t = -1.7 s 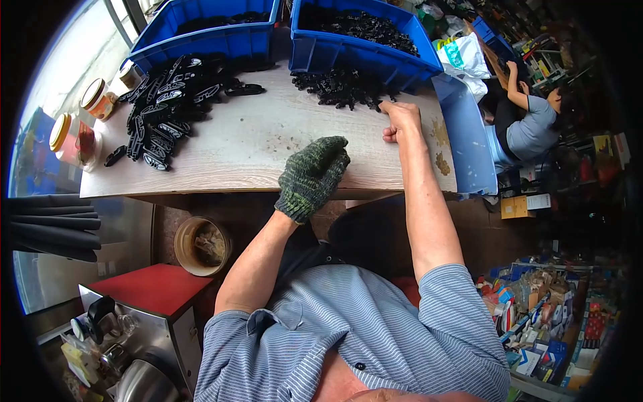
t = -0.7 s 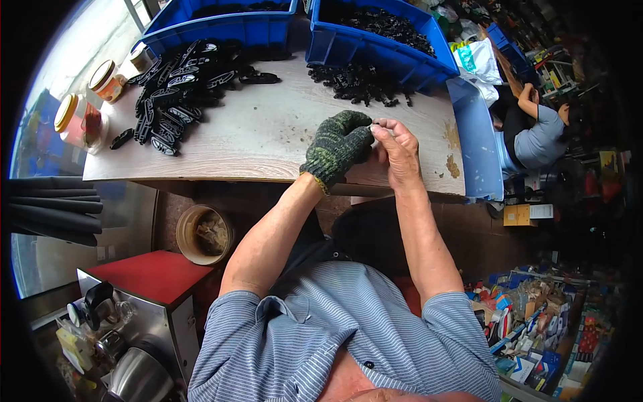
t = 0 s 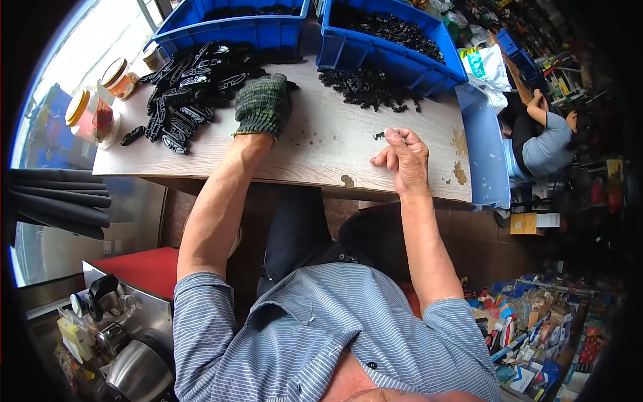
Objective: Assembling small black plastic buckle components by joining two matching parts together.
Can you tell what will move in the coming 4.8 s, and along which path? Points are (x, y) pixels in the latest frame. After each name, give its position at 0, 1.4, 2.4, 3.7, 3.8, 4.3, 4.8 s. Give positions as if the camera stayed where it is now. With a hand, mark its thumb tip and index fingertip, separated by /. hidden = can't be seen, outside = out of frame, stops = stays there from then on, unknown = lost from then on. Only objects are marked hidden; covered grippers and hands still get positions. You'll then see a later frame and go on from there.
black oval buckle shell: (288, 86) (378, 142) (376, 146) hidden hidden hidden hidden
small black buckle clip: (416, 106) (416, 106) (416, 106) (415, 104) (420, 107) (380, 136) (377, 135)
left hand: (284, 90)/(278, 88) (381, 150)/(378, 139) (373, 140)/(370, 139) (379, 154)/(378, 142) (380, 154)/(379, 142) (380, 124)/(378, 128) (366, 125)/(367, 127)
right hand: (388, 132)/(388, 134) (392, 137)/(391, 139) (381, 140)/(390, 157) (414, 109)/(420, 113) (418, 110)/(422, 115) (382, 138)/(384, 138) (374, 142)/(378, 135)

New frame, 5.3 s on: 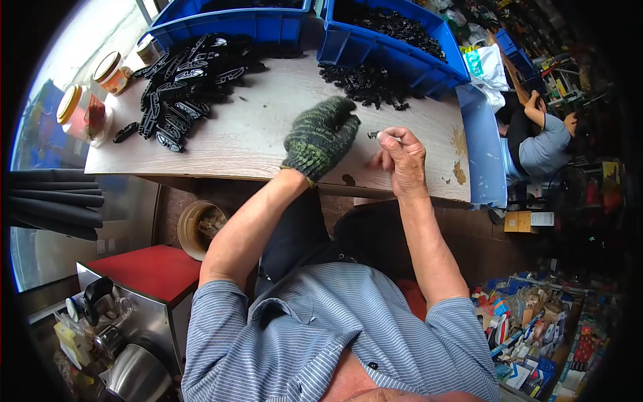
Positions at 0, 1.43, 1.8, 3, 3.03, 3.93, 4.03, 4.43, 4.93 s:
black oval buckle shell: (285, 52) (336, 98) (378, 140) (374, 139) (374, 140) hidden hidden hidden hidden
small black buckle clip: (373, 135) (384, 133) (392, 140) hidden hidden hidden hidden hidden hidden
small black buckle clip: hidden hidden hidden hidden hidden hidden hidden (400, 104) (390, 116)
left hand: (350, 116)/(347, 104) (327, 109)/(325, 94) (368, 149)/(366, 134) (372, 137)/(368, 137) (371, 138)/(368, 137) (373, 147)/(373, 134) (375, 150)/(374, 139) (373, 151)/(375, 138) (376, 128)/(371, 121)
right hand: (381, 136)/(381, 135) (395, 137)/(391, 137) (400, 139)/(393, 136) (383, 135)/(383, 149) (381, 135)/(383, 151) (430, 117)/(428, 124) (422, 110)/(421, 119) (401, 98)/(406, 109) (396, 113)/(393, 117)

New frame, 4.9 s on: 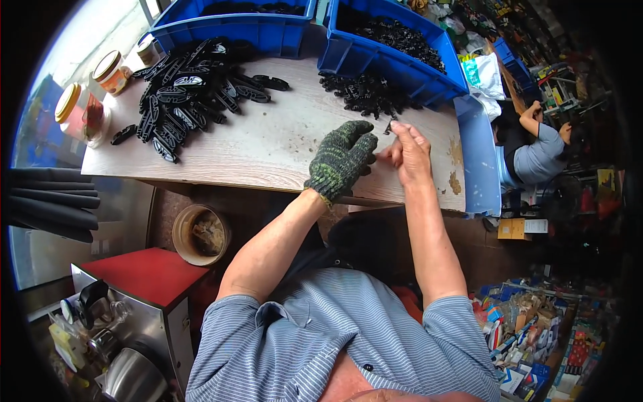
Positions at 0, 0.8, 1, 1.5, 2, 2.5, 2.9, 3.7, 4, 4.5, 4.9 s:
black oval buckle shell: (271, 82) (271, 82) (271, 82) (271, 82) (295, 97) (319, 114) (358, 137) (378, 145) (383, 152) (375, 148) (389, 142)
small black buckle clip: (389, 127) (377, 136) (377, 141) (376, 146) (378, 145) (378, 146) (383, 140) (384, 147) hidden hidden hidden
left hand: (375, 138)/(370, 131) (372, 138)/(373, 138) (375, 141)/(372, 137) (296, 91)/(284, 91) (281, 92)/(273, 79) (309, 115)/(310, 101) (347, 145)/(348, 125) (381, 153)/(377, 142) (381, 141)/(375, 144) (371, 141)/(367, 141) (369, 141)/(365, 132)
right hand: (395, 123)/(391, 127) (379, 139)/(378, 133) (380, 140)/(379, 139) (386, 139)/(384, 141) (389, 139)/(387, 141) (390, 140)/(388, 143) (395, 139)/(392, 139) (391, 140)/(390, 137) (389, 141)/(390, 138) (379, 142)/(383, 161) (404, 141)/(402, 162)

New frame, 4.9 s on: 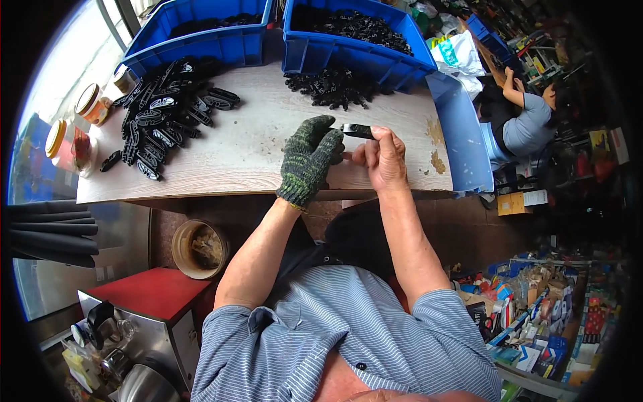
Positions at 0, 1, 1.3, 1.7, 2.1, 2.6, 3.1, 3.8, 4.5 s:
small black buckle clip: hidden (385, 91) (386, 96) (390, 108) (367, 131) (358, 129) stops
black oval buckle shell: hidden hidden hidden hidden hidden hidden hidden (234, 148) (293, 120)
left hand: (338, 133)/(336, 125) (346, 150)/(345, 138) (348, 150)/(347, 140) (348, 150)/(348, 134) (361, 134)/(355, 122) (350, 123)/(354, 129) (156, 173)/(152, 154) (229, 159)/(232, 145) (298, 145)/(300, 128)
right hand: (376, 128)/(377, 149) (388, 96)/(392, 89) (387, 100)/(389, 98) (391, 108)/(392, 110) (369, 131)/(367, 132) (358, 135)/(358, 129) (365, 134)/(363, 133) (367, 135)/(367, 133) (371, 134)/(368, 133)

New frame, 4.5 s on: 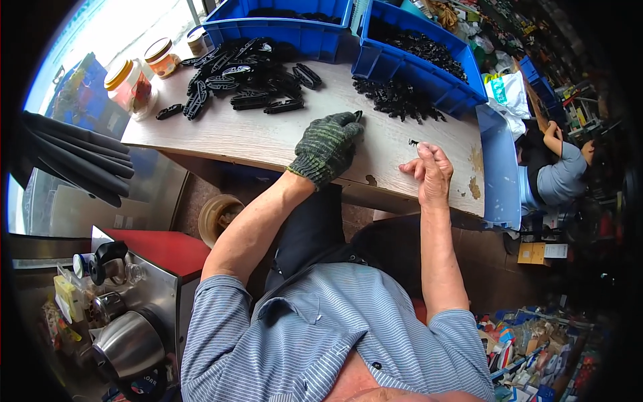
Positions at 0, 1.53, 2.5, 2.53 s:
small black buckle clip: (413, 143) (406, 155) hidden hidden
black oval buckle shell: (356, 118) (400, 155) stops
left hand: (355, 141)/(360, 126) (398, 162)/(397, 154) (400, 147)/(395, 151) (398, 147)/(394, 150)
right hand: (421, 147)/(419, 146) (411, 153)/(409, 153) stops

